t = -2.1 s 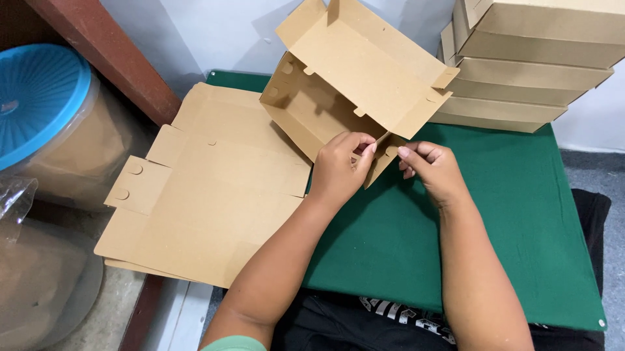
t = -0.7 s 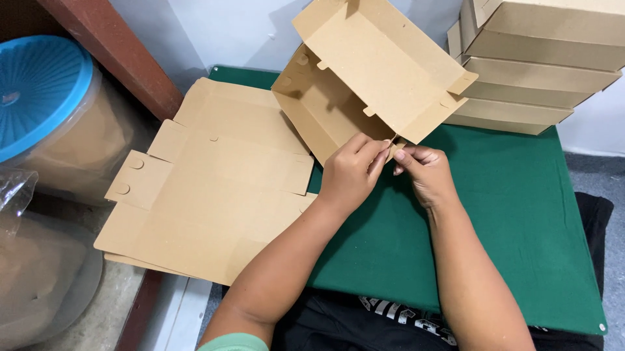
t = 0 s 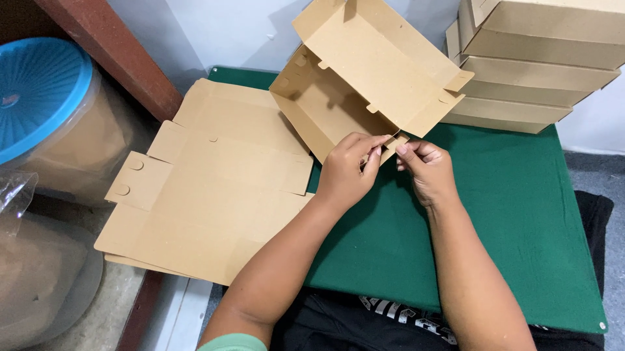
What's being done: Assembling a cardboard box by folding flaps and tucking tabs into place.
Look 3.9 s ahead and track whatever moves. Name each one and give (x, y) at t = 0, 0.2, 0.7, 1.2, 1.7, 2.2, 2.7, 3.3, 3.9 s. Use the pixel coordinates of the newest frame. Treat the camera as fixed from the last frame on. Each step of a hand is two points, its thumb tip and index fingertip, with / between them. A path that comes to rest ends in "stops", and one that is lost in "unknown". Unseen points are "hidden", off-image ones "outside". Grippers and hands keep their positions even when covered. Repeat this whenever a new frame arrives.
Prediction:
left hand: (376, 148)/(385, 140) (375, 149)/(385, 140) (389, 163)/(394, 148) (376, 164)/(377, 145) (376, 159)/(380, 142) (366, 169)/(359, 166) (364, 152)/(361, 157) (369, 152)/(369, 145) (372, 154)/(373, 143)
right hand: (399, 146)/(402, 152) (398, 147)/(401, 152) (399, 143)/(402, 148) (395, 148)/(392, 139) (383, 158)/(396, 139) (389, 152)/(396, 166) (385, 158)/(388, 167) (385, 157)/(383, 163) (384, 158)/(382, 162)

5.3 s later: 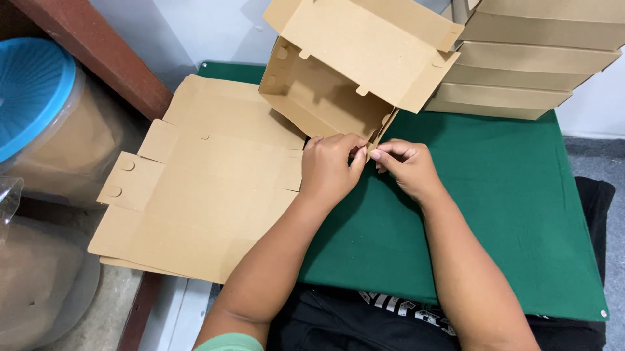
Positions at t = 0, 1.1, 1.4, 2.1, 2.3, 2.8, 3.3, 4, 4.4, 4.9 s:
brown cardboard box with hinged lid: (352, 70) (351, 69) (352, 68) (356, 92) (367, 100) (367, 141) (368, 141) (367, 144) (366, 125) (359, 109)
left hand: (361, 151)/(361, 147) (373, 162)/(374, 146) (371, 157)/(371, 147) (386, 154)/(391, 148) (332, 127)/(329, 115) (314, 142)/(302, 94) (300, 152)/(285, 97) (299, 153)/(290, 102) (295, 120)/(299, 113) (275, 101)/(284, 101)
right hand: (372, 152)/(372, 157) (380, 147)/(379, 150) (392, 137)/(388, 139) (417, 128)/(413, 131) (436, 126)/(432, 132) (438, 143)/(433, 145) (436, 148)/(437, 154) (426, 150)/(434, 150) (432, 123)/(426, 124) (429, 116)/(424, 114)

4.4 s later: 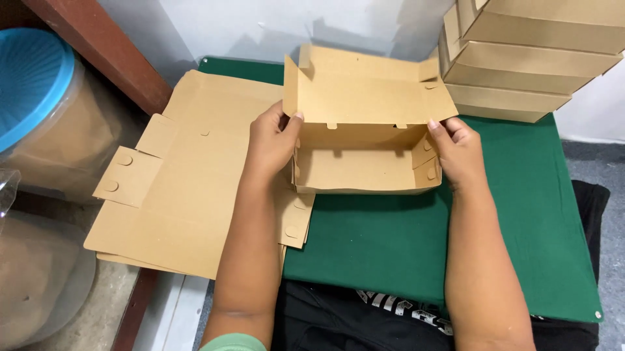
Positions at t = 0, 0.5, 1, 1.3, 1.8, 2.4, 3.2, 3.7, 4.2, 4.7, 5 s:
brown cardboard box with hinged lid: (367, 125) (361, 108) (365, 76) (351, 89) (347, 75) (343, 79) (350, 78) (350, 76) (346, 79) stops
left hand: (297, 118)/(301, 111) (277, 99)/(287, 99) (302, 96)/(254, 65) (323, 106)/(267, 84) (362, 135)/(325, 84) (368, 133)/(365, 131) (370, 134)/(366, 137) (366, 134)/(363, 137) (374, 137)/(368, 141) (381, 143)/(386, 139) (361, 135)/(364, 122)
right hand: (432, 124)/(427, 125) (430, 117)/(425, 115) (444, 122)/(441, 102) (421, 120)/(406, 120) (391, 134)/(387, 111) (394, 137)/(395, 133) (393, 136)/(390, 132) (389, 139)/(384, 134) (382, 140)/(381, 136) (391, 136)/(394, 132) (394, 134)/(397, 130)

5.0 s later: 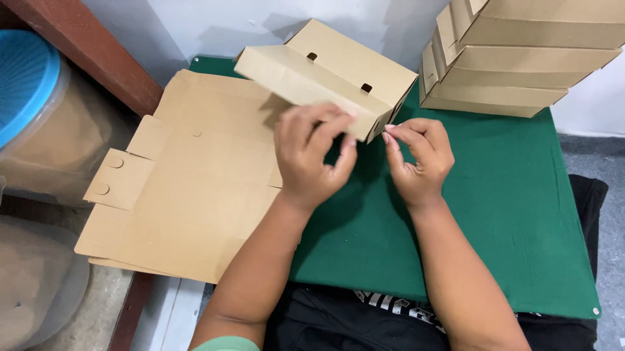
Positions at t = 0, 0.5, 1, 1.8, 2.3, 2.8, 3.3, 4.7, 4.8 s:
brown cardboard box with hinged lid: (334, 78) (327, 91) (332, 86) (299, 69) (308, 93) (312, 97) (302, 100) (295, 116) (296, 116)
left hand: (351, 134)/(354, 121) (335, 158)/(358, 114) (351, 167)/(374, 123) (207, 101)/(197, 82) (242, 96)/(199, 112) (351, 177)/(331, 165) (343, 152)/(339, 158) (367, 185)/(364, 162) (362, 174)/(361, 163)
right hand: (385, 131)/(388, 128) (373, 148)/(369, 122) (370, 146)/(390, 106) (378, 147)/(412, 96) (383, 140)/(398, 99) (377, 148)/(371, 135) (359, 160)/(353, 136) (373, 150)/(374, 163) (377, 150)/(374, 157)

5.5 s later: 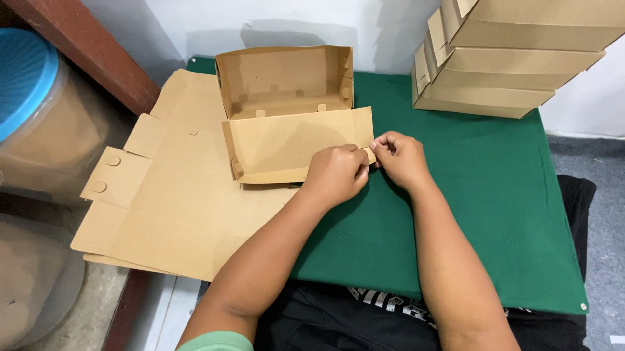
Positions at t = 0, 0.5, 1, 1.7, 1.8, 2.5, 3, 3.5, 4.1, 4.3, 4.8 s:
brown cardboard box with hinged lid: (291, 115) (290, 111) (292, 109) (289, 106) (291, 105) (293, 102) (292, 100) (293, 103) (293, 100) (294, 97) (295, 95)
left hand: (363, 167)/(360, 170) (348, 157)/(346, 159) (344, 154)/(345, 154) (341, 154)/(340, 151) (340, 152)/(341, 150) (341, 147)/(346, 135) (342, 146)/(349, 134) (342, 152)/(345, 148) (345, 149)/(347, 144) (348, 150)/(351, 134) (350, 147)/(353, 131)
right hand: (377, 150)/(372, 149) (372, 152)/(369, 152) (364, 148)/(365, 151) (360, 151)/(358, 152) (360, 151)/(358, 153) (364, 145)/(362, 146) (361, 144)/(361, 145) (362, 150)/(361, 150) (360, 145)/(361, 144) (364, 139)/(365, 140) (360, 139)/(362, 140)

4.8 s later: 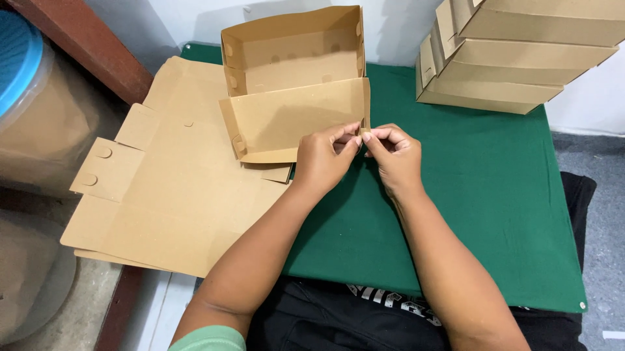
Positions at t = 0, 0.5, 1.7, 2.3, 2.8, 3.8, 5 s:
brown cardboard box with hinged lid: (297, 86) (297, 93) (299, 92) (311, 102) (351, 110) (313, 48) (372, 90)
left hand: (354, 141)/(357, 125) (356, 154)/(356, 131) (362, 152)/(367, 127) (348, 130)/(353, 103) (312, 103)/(312, 74) (245, 105)/(213, 63) (262, 86)/(258, 62)
right hand: (364, 134)/(366, 135) (368, 138)/(366, 137) (367, 140)/(368, 134) (390, 136)/(390, 140) (432, 119)/(426, 115) (386, 138)/(392, 100) (413, 133)/(406, 112)

